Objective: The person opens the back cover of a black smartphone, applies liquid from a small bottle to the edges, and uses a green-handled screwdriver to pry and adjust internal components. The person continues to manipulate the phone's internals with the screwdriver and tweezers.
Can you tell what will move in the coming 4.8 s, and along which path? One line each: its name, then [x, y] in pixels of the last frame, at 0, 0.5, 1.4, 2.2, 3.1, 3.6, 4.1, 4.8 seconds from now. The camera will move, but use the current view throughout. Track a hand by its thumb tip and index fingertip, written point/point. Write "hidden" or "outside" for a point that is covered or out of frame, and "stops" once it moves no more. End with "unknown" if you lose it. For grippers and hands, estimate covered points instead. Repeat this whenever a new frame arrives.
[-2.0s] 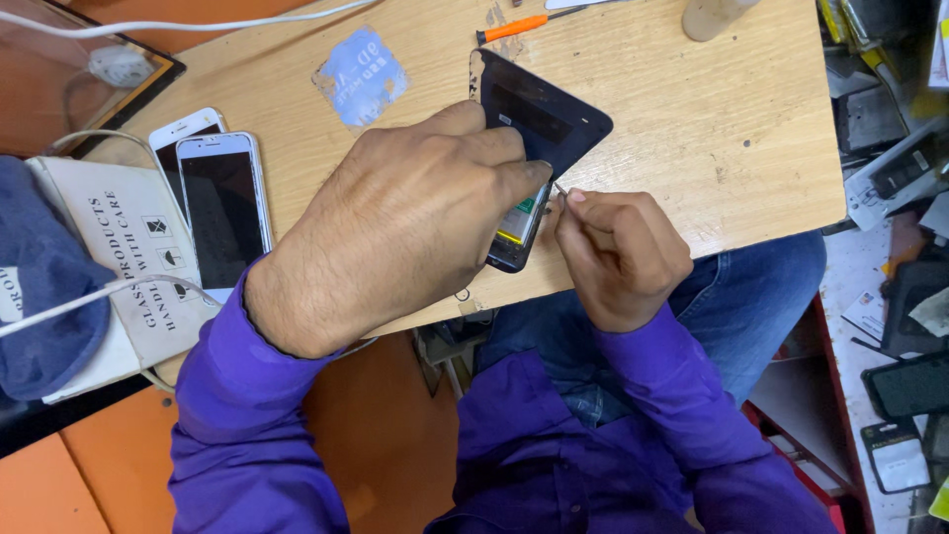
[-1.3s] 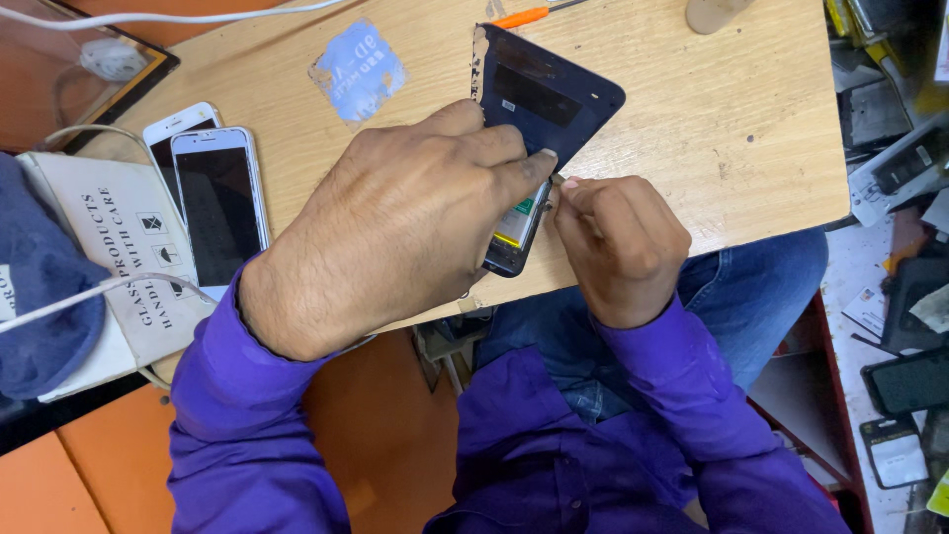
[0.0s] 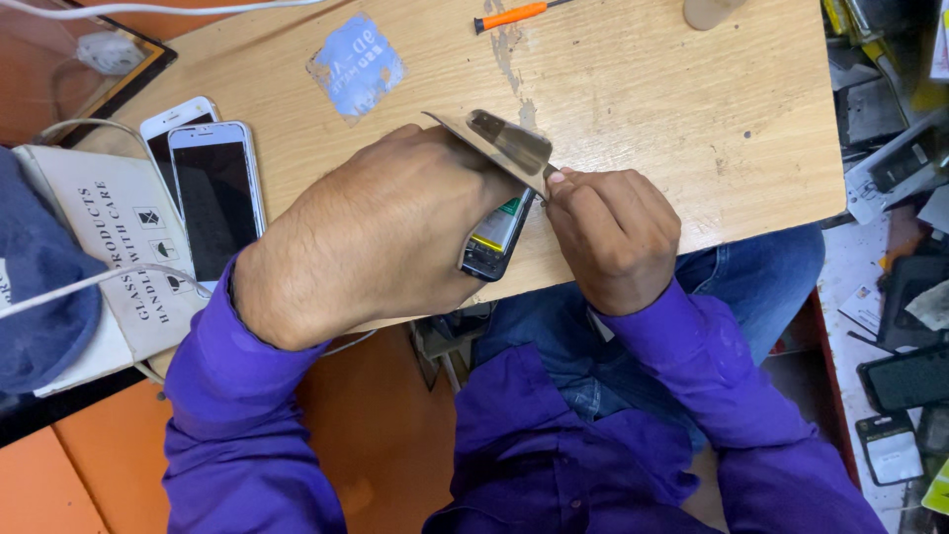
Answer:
black smartphone body: [498, 228] [493, 227] [506, 217] [506, 214] [510, 212] [511, 215] [510, 217] [513, 258]
phone back cover: [498, 147] [489, 148] [506, 141] [509, 134] [497, 118] [517, 89] [522, 77] [492, 168]
razor blade: [549, 172] [549, 176] [647, 109] stops
small needle-tip bottle: [709, 10] [709, 10] hidden [658, 232] [633, 233] [638, 226] [639, 225] outside
left hand: [468, 260]/[518, 185] [468, 265]/[511, 185] [495, 277]/[529, 179] [495, 273]/[514, 176] [506, 279]/[534, 157] [502, 278]/[524, 143] [498, 288]/[527, 132] [479, 306]/[509, 211]
right hand: [555, 184]/[561, 192] [567, 184]/[578, 193] [724, 19]/outside [656, 231]/[652, 202] [652, 242]/[616, 213] [643, 235]/[631, 201] [638, 227]/[630, 192] [772, 12]/outside

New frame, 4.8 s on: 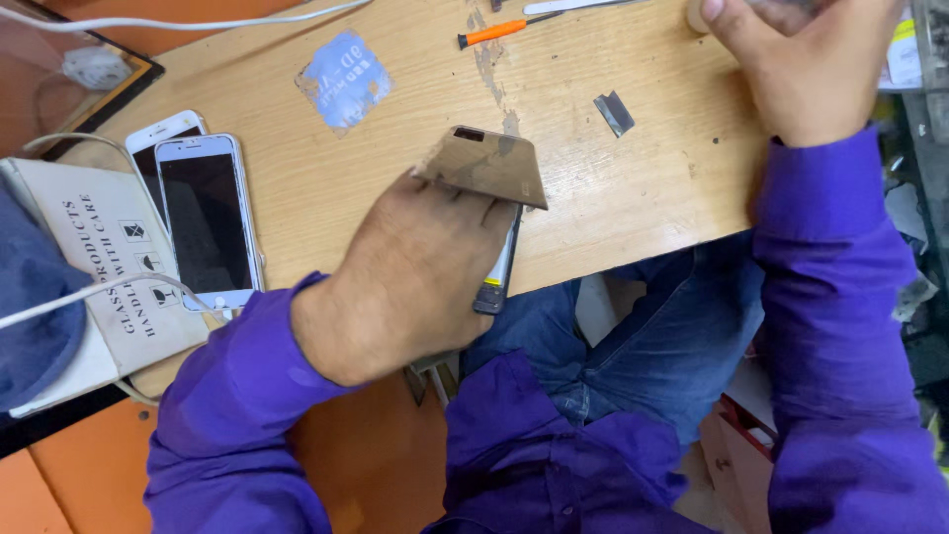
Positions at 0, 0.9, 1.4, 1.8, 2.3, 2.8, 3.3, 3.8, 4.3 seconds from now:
black smartphone body: [503, 255] [490, 175] [503, 160] [485, 158] [528, 170] [518, 169] stops
phone back cover: [482, 166] [543, 29] [355, 66] [218, 144] [290, 157] stops
small needle-tip bottle: [749, 12] outside outside stops
left hand: [471, 303]/[497, 209] [495, 258]/[512, 182] [493, 259]/[533, 178] [495, 244]/[531, 168] [494, 240]/[478, 154] [252, 166]/[236, 159] [485, 73]/[464, 59] [475, 17]/[461, 0] [497, 26]/outside
right hand: [727, 24]/outside [591, 29]/[585, 14] [546, 15]/outside [298, 33]/[303, 5] [719, 116]/[723, 109] outside outside outside outside

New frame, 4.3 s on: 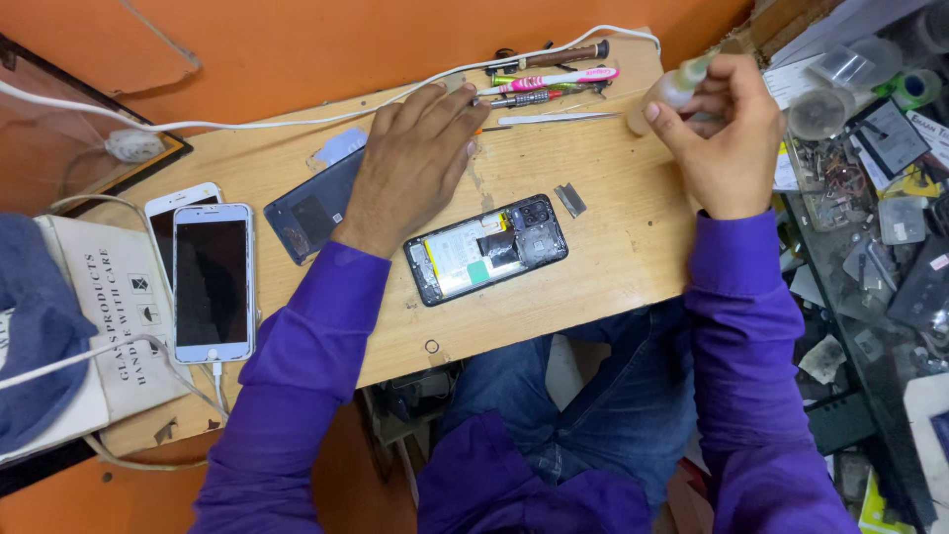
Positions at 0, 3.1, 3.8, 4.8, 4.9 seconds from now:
phone back cover: [319, 205] [319, 205] [319, 205] [421, 180] [436, 181]
green-handled screwdriver: [512, 88] [416, 158] [528, 152] [506, 203] [498, 206]
pink toothbrush: [564, 79] hidden [471, 130] stops
left hand: [469, 145]/[481, 99] [416, 109]/[390, 142] [488, 313]/[467, 215] [477, 221]/[485, 190] [482, 238]/[487, 201]

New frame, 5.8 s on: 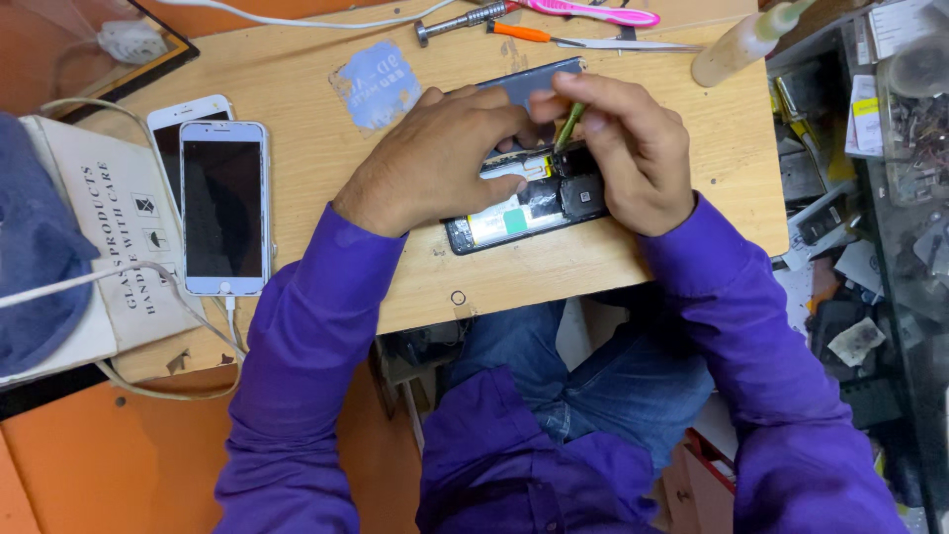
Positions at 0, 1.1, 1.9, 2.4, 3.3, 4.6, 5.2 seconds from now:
green-handled screwdriver: [568, 128] [641, 88] [658, 85] [636, 113] [648, 112] [665, 102] [643, 120]
left hand: [518, 191]/[523, 145] [550, 162]/[539, 144] [508, 119]/[502, 106] [545, 205]/[541, 151] [543, 205]/[536, 154] [491, 181]/[476, 137] [475, 189]/[449, 146]
right hand: [576, 116]/[573, 74] [603, 108]/[679, 26] [627, 105]/[684, 33] [609, 120]/[642, 80] [624, 126]/[647, 76] [634, 122]/[688, 61] [619, 129]/[642, 82]

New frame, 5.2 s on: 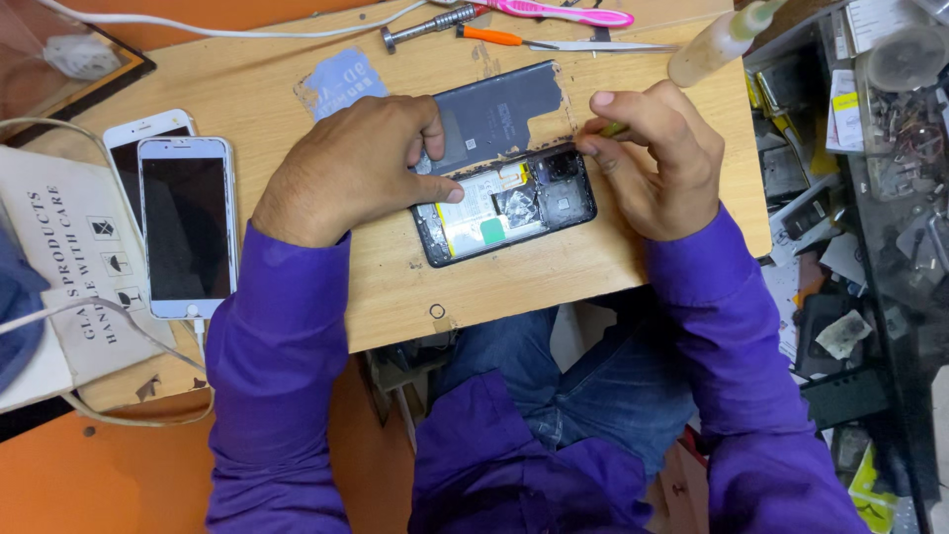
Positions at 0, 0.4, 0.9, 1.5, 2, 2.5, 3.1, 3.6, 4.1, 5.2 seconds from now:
green-handled screwdriver: [611, 129] [603, 127] [607, 127] [611, 126] [621, 114] [613, 122] [631, 113] [627, 116] [596, 133] [683, 104]
left hand: [451, 203]/[423, 161] [451, 201]/[423, 159] [452, 201]/[422, 159] [450, 202]/[422, 160] [452, 199]/[428, 158] [482, 177]/[451, 151] [502, 198]/[480, 165] [499, 199]/[475, 167] [500, 200]/[472, 169] [535, 156]/[528, 143]
right hand: [589, 138]/[605, 92] [585, 138]/[594, 93] [589, 141]/[607, 89] [594, 144]/[618, 85] [596, 133]/[624, 74] [594, 141]/[625, 78] [598, 131]/[650, 67] [600, 134]/[638, 79] [581, 142]/[592, 95] [648, 114]/[739, 60]

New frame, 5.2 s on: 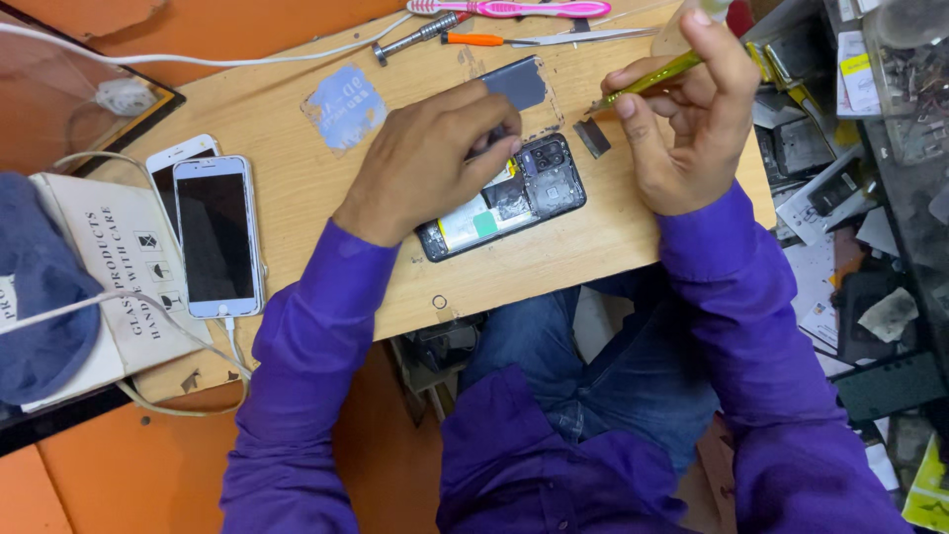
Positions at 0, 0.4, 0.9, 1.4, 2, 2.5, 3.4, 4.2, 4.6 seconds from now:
green-handled screwdriver: [649, 80] [683, 76] [690, 87] [690, 82] [587, 131] [428, 97] [500, 212] [506, 219] [505, 218]
metal tweezers: [586, 36] [586, 36] [586, 36] [586, 36] [586, 36] [544, 33] [638, 94] [641, 81] [641, 79]
left hand: [514, 145]/[507, 134] [565, 128]/[568, 124] [564, 133]/[562, 128] [555, 123]/[569, 120] [543, 157]/[549, 109] [431, 108]/[399, 117] [487, 242]/[467, 211] [494, 246]/[465, 217] [495, 247]/[468, 219]
right hand: [620, 94]/[694, 29] [646, 87]/[739, 22] [653, 93]/[746, 35] [656, 91]/[752, 35] [591, 135]/[641, 93] [581, 39]/[569, 23] [609, 115]/[635, 69] [596, 116]/[637, 64] [595, 118]/[634, 69]

